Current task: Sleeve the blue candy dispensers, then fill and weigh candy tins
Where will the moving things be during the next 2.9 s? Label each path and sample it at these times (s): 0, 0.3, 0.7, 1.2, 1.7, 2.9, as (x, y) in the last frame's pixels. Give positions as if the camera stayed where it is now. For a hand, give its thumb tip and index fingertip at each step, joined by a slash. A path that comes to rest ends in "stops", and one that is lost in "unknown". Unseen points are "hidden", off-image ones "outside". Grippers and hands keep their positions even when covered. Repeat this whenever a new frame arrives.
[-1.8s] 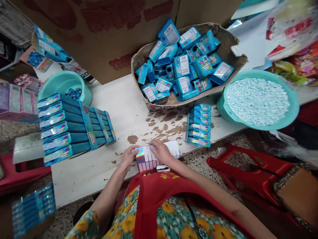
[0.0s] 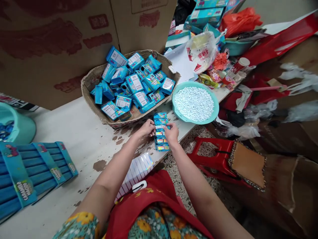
sheet of white sticker labels: (135, 174) (135, 174) (132, 175) (132, 175) (129, 178) (129, 178)
left hand: (157, 129)/(155, 127) (132, 146)/(129, 145) (105, 182)/(105, 178) (103, 178)/(104, 180) (132, 148)/(133, 149) (138, 138)/(137, 140)
right hand: (165, 126)/(167, 125) (164, 133)/(167, 128) (113, 173)/(108, 171) (108, 186)/(105, 185) (132, 144)/(135, 146) (176, 127)/(178, 125)

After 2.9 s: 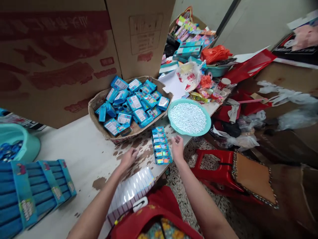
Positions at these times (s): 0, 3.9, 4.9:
sheet of white sticker labels: (131, 193) (190, 71) outside
right hand: (174, 139)/(177, 137) (206, 68)/(204, 63) (189, 177)/(182, 170)

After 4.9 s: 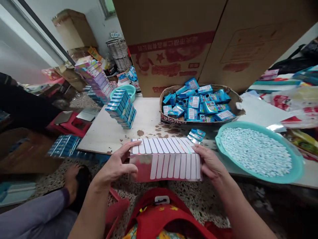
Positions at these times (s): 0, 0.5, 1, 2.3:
sheet of white sticker labels: (165, 159) (150, 160) (153, 146) (158, 131)
left hand: (140, 163)/(141, 144) (138, 152)/(137, 152) (150, 135)/(150, 136) (186, 128)/(184, 130)
right hand: (191, 148)/(191, 145) (164, 167)/(164, 160) (152, 140)/(152, 133) (190, 130)/(190, 132)

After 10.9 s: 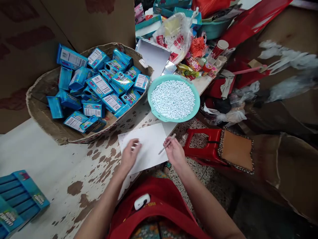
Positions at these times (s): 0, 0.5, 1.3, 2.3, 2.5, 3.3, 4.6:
slim white pen: (167, 144) (159, 145) (144, 139) (147, 144) stops
left hand: (141, 144)/(140, 140) (148, 153)/(151, 155) (120, 139)/(120, 143) (131, 151)/(129, 142) stops
right hand: (173, 137)/(169, 139) (157, 142)/(152, 146) (136, 138)/(136, 137) (138, 142)/(139, 140) (138, 141)/(139, 142) stops

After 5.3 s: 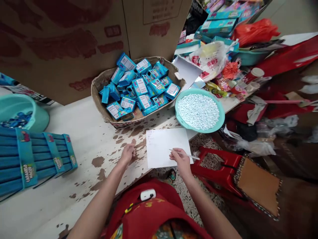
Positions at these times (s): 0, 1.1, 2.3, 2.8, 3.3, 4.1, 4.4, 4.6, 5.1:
white paper with handwritten notes: (168, 147) (168, 147) (168, 147) (168, 145) (164, 146) (168, 155) (172, 156) (181, 157) (226, 144)
slim white pen: (185, 155) (182, 165) (179, 170) (199, 169) (195, 166) (203, 157) (207, 154) (226, 163) (316, 175)
right hand: (173, 148)/(173, 148) (174, 163)/(173, 164) (168, 169)/(166, 169) (189, 167)/(187, 168) (187, 168)/(186, 166) (199, 144)/(187, 143) (199, 163)/(194, 158) (209, 169)/(207, 163) (269, 166)/(268, 163)

